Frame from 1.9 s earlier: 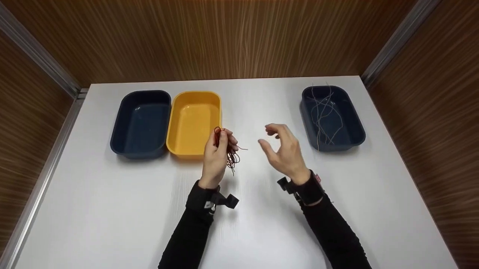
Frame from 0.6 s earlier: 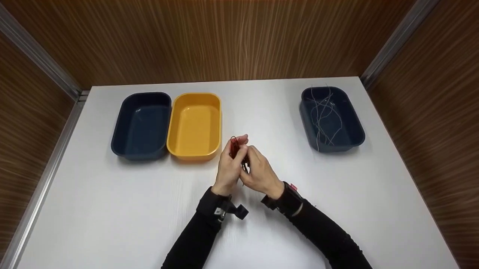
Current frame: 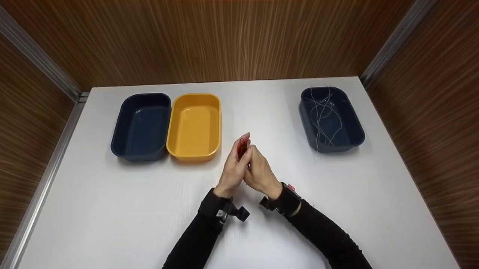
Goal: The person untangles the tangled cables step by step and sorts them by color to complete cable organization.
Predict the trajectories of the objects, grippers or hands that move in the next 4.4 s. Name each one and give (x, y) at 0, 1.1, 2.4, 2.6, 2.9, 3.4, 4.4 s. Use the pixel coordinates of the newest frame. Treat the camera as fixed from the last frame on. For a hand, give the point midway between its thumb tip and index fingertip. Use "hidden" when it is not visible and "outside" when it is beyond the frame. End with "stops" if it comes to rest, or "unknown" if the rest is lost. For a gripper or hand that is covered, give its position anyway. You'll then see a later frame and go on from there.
bundle of red and black wires: (243, 149) (278, 138) (268, 141) (267, 140) (266, 139) (264, 140) (254, 153)
single red wire: hidden hidden hidden (257, 152) (253, 146) (248, 140) (229, 146)
left hand: (253, 140) (265, 152) (265, 155) (264, 155) (255, 153) (245, 148) (217, 140)
right hand: (245, 153) (275, 137) (262, 139) (261, 139) (261, 139) (262, 143) (256, 158)

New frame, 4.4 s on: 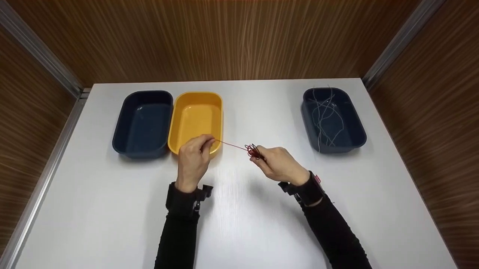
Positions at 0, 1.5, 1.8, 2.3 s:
bundle of red and black wires: (255, 152) (292, 125) (296, 121) (303, 118)
single red wire: (231, 145) (249, 133) (253, 134) (260, 141)
left hand: (219, 138) (217, 140) (225, 144) (232, 153)
right hand: (258, 158) (287, 130) (291, 124) (298, 120)

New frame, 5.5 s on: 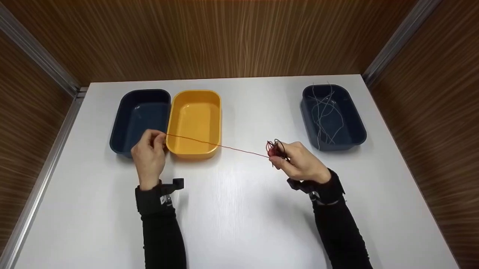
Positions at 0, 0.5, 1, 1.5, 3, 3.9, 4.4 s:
bundle of red and black wires: (276, 151) (296, 133) (288, 133) (288, 130) (289, 126) (295, 121) (295, 121)
single red wire: (217, 145) (201, 114) (174, 101) (141, 104) hidden hidden hidden
left hand: (165, 133) (157, 130) (154, 126) (126, 124) (152, 143) (168, 129) (240, 145)
right hand: (278, 157) (292, 142) (286, 139) (286, 136) (288, 132) (291, 125) (289, 125)

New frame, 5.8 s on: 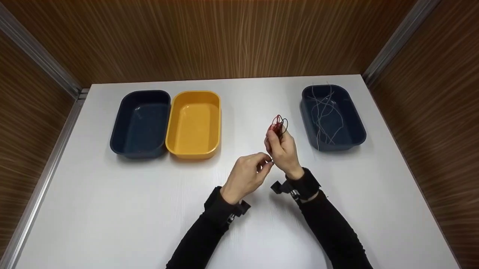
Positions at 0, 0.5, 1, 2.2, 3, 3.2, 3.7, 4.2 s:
bundle of red and black wires: (278, 129) (277, 129) (277, 129) (261, 136) (244, 156) (247, 154) (254, 151) (250, 154)
single black wire: (271, 159) (268, 157) (266, 155) (236, 141) (214, 142) (213, 141) (210, 139) (206, 140)
left hand: (275, 162) (270, 160) (266, 159) (222, 142) (195, 131) (192, 131) (179, 129) (170, 129)
right hand: (273, 133) (272, 134) (273, 132) (262, 140) (254, 159) (257, 158) (261, 155) (259, 158)

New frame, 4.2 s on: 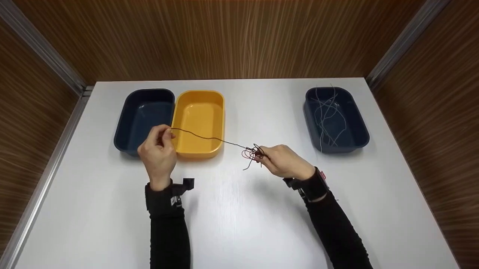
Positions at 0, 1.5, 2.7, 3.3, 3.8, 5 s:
bundle of red and black wires: (254, 154) (274, 143) (289, 130) (283, 133) stops
single black wire: (210, 138) (212, 133) (178, 98) (191, 110) (220, 118) (207, 127)
single black wire: hidden (268, 155) (282, 142) (277, 144) stops
left hand: (175, 127) (159, 127) (163, 125) (195, 128) (202, 138) (195, 139)
right hand: (263, 158) (281, 147) (294, 136) (289, 137) stops

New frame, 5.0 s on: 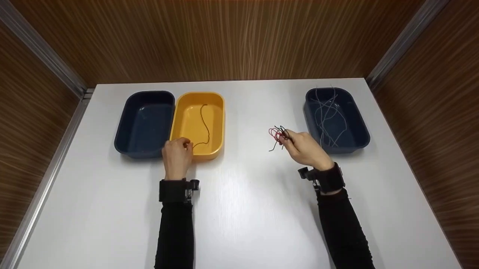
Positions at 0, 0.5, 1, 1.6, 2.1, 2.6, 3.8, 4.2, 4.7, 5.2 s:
bundle of red and black wires: (280, 135) (281, 134) (281, 134) (269, 141) (257, 145) (257, 146) (255, 152) (258, 151) (260, 153) (263, 151)
single black wire: (274, 146) (275, 145) (274, 145) (263, 153) (255, 152) (253, 151) (235, 143) (232, 141) (227, 141) (227, 140)
left hand: (195, 141) (200, 139) (202, 132) (252, 145) (261, 154) (255, 153) (225, 139) (217, 136) (207, 134) (203, 133)
right hand: (287, 140) (287, 138) (287, 138) (279, 144) (269, 148) (268, 148) (269, 156) (272, 154) (273, 156) (277, 154)

